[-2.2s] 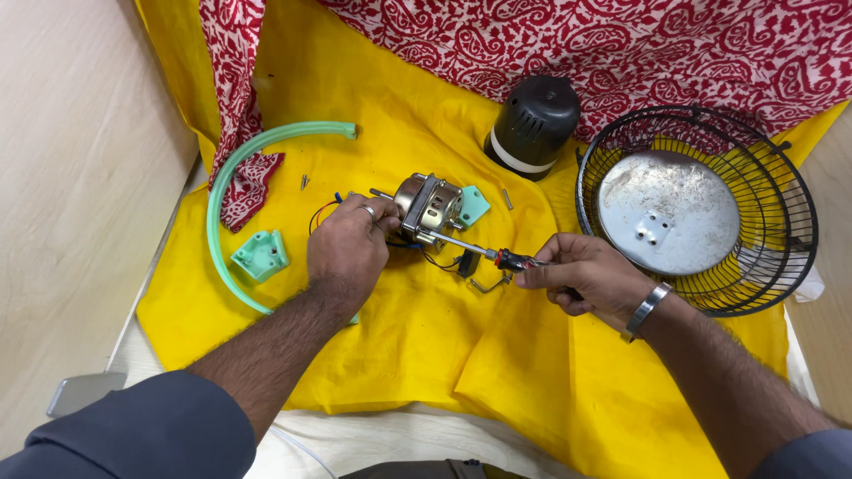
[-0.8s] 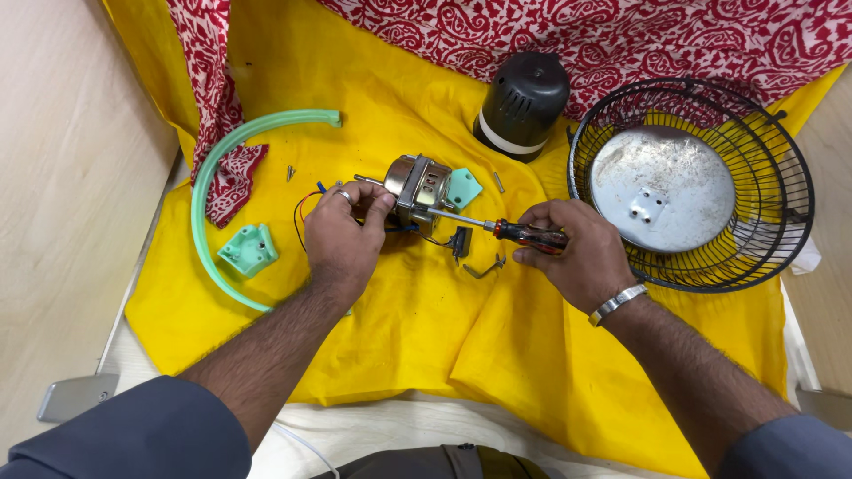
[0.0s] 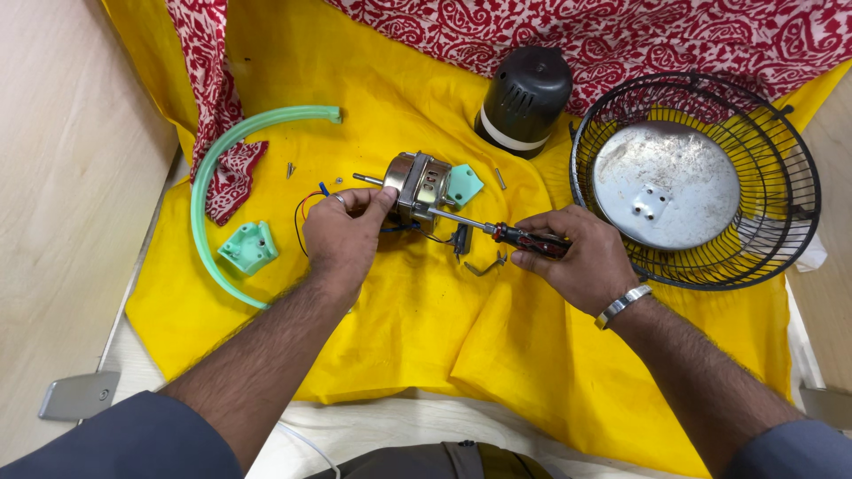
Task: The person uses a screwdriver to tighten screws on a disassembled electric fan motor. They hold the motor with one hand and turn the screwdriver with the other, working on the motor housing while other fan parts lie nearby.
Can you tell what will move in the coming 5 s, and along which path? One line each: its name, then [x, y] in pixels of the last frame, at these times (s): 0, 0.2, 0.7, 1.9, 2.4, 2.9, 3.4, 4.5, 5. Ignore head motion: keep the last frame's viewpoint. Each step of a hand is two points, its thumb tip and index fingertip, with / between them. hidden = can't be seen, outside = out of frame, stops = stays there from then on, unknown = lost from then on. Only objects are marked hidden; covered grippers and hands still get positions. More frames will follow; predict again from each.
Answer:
screwdriver with red and black handle: [503, 233] [504, 233] [504, 231] [495, 252] [500, 238] [493, 242] [497, 243] [488, 247] [490, 246]
left hand: [390, 194]/[383, 202] [392, 201]/[387, 199] [393, 193]/[379, 179] [394, 193]/[397, 168] [392, 185]/[388, 199] [389, 182]/[384, 194] [386, 185]/[365, 188] [381, 184]/[360, 183] [384, 182]/[386, 186]
right hand: [517, 259]/[525, 230] [517, 262]/[526, 232] [519, 258]/[533, 232] [513, 260]/[514, 274] [511, 263]/[523, 243] [503, 268]/[519, 245] [509, 265]/[527, 250] [504, 257]/[500, 259] [506, 254]/[502, 258]

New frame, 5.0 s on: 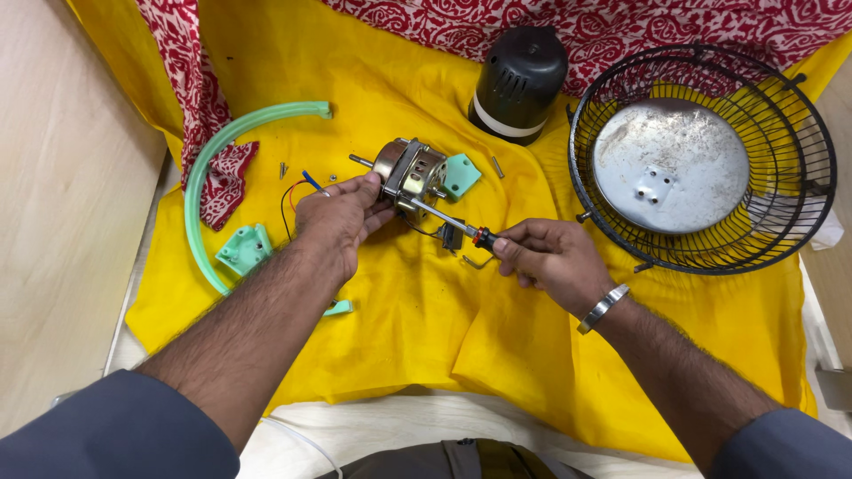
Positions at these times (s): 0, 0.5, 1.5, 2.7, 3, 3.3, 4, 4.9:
metal fan motor with wires: [409, 174] [412, 173] [410, 176] [410, 200] [409, 201] [412, 201] [410, 199] [406, 187]
screwdriver with red and black handle: [483, 238] [486, 238] [487, 232] [514, 248] [518, 239] [518, 244] [512, 237] [507, 238]
left hand: [375, 179]/[377, 182] [378, 173]/[378, 183] [375, 167]/[398, 159] [401, 214]/[393, 166] [403, 215]/[390, 169] [406, 216]/[388, 169] [400, 221]/[383, 169] [385, 193]/[380, 164]
right hand: [499, 246]/[497, 251] [503, 242]/[499, 252] [499, 257]/[514, 244] [548, 262]/[542, 246] [551, 238]/[546, 238] [555, 252]/[555, 248] [545, 256]/[541, 239] [535, 254]/[529, 244]

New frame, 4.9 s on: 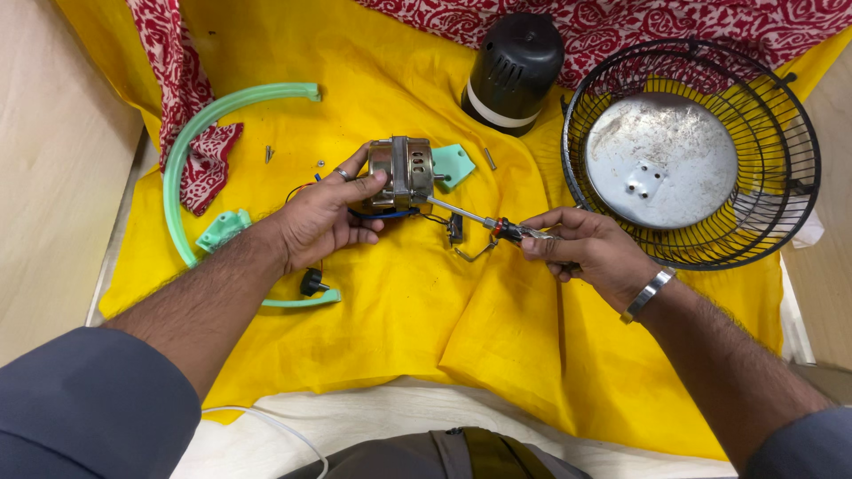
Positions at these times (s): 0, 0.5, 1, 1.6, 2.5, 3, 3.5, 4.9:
screwdriver with red and black handle: [503, 229] [506, 219] [478, 191] [455, 165] stops
left hand: [379, 178]/[374, 148] [369, 193]/[367, 150] [375, 206]/[370, 180] [387, 200]/[385, 188] [387, 207]/[386, 191] [386, 207]/[383, 192] [387, 204]/[383, 191] [375, 177]/[372, 162]
right hand: [530, 246]/[524, 236] [537, 233]/[531, 221] [493, 235]/[488, 208] [420, 200]/[426, 198] [421, 195]/[431, 202] [421, 200]/[429, 197] [419, 204]/[423, 192] [404, 209]/[404, 196]

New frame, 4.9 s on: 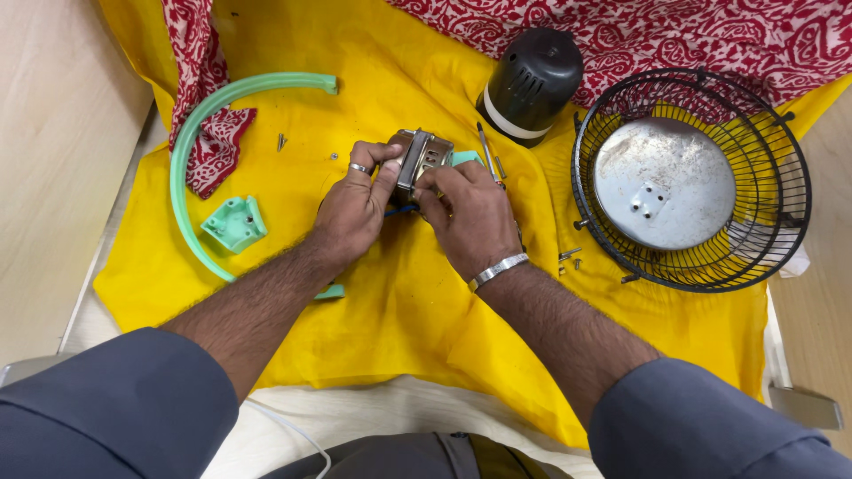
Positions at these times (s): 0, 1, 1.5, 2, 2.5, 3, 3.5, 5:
screwdriver with red and black handle: [491, 165] [491, 165] [501, 198] [581, 146] [537, 188] [526, 190] [524, 189] [527, 173]
left hand: [397, 165]/[394, 151] [402, 181]/[399, 151] [410, 175]/[401, 143] [411, 182]/[398, 132] stops
right hand: [425, 199]/[427, 186] [436, 186]/[453, 186] [501, 242]/[524, 215] [688, 127]/[678, 138] [623, 170]/[606, 185] [604, 170]/[594, 185] [604, 170]/[595, 178] [590, 148]/[630, 157]

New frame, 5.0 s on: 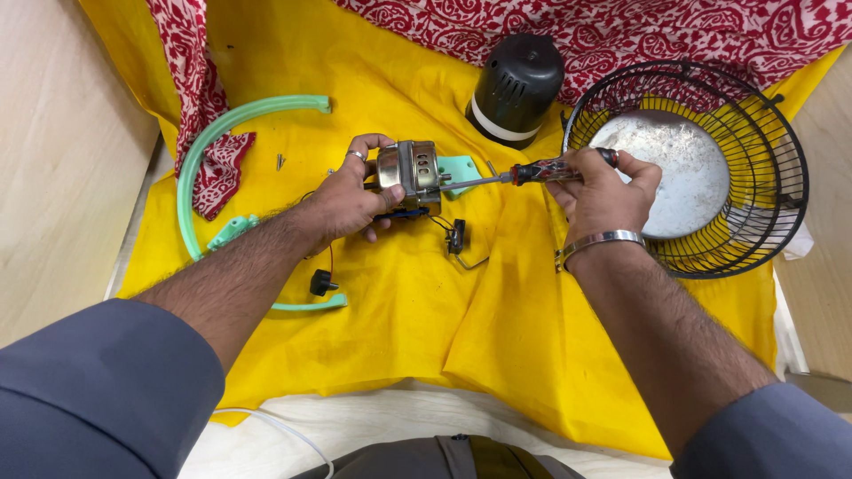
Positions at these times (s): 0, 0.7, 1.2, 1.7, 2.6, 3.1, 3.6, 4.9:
screwdriver with red and black handle: [519, 174] [526, 179] [509, 180] [484, 191] [472, 143] stops
left hand: [404, 191]/[389, 147] [401, 177]/[389, 134] [392, 183]/[383, 162] [403, 197]/[400, 185] [391, 193]/[383, 182] [395, 194]/[386, 183] [398, 195]/[394, 181] [398, 183]/[402, 145]
right hand: [577, 146]/[618, 152] [582, 161]/[627, 171] [518, 197]/[552, 200] [466, 213]/[476, 200] [424, 182]/[447, 170] [425, 184]/[444, 157] stops

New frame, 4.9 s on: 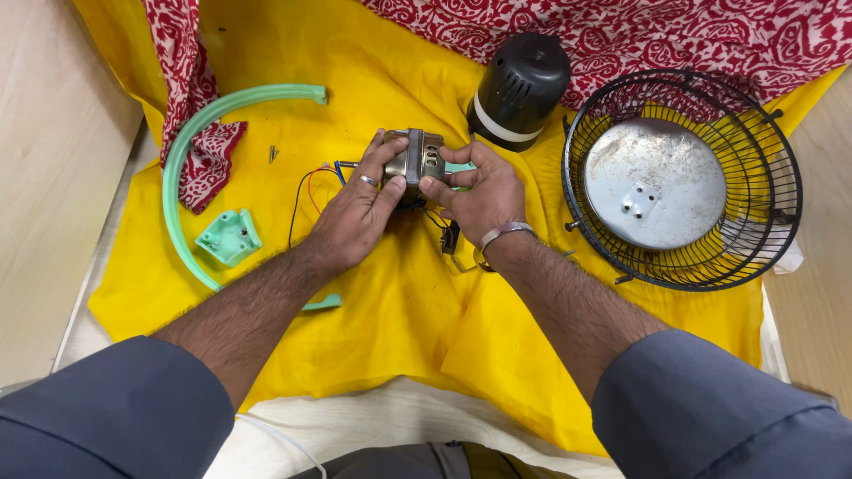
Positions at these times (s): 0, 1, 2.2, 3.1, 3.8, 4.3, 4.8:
long motor housing screw: hidden hidden hidden hidden [426, 181] [504, 204] hidden
left hand: [398, 181]/[402, 141] [406, 149]/[408, 134] [387, 159]/[396, 147] [384, 160]/[401, 146] [352, 198]/[350, 148] [368, 213]/[364, 202] [351, 217]/[346, 203]
right hand: [423, 182]/[441, 159] [422, 181]/[440, 162] [418, 182]/[436, 162] [420, 182]/[438, 159] [434, 185]/[439, 179] [508, 212]/[521, 215] [564, 258]/[566, 245]

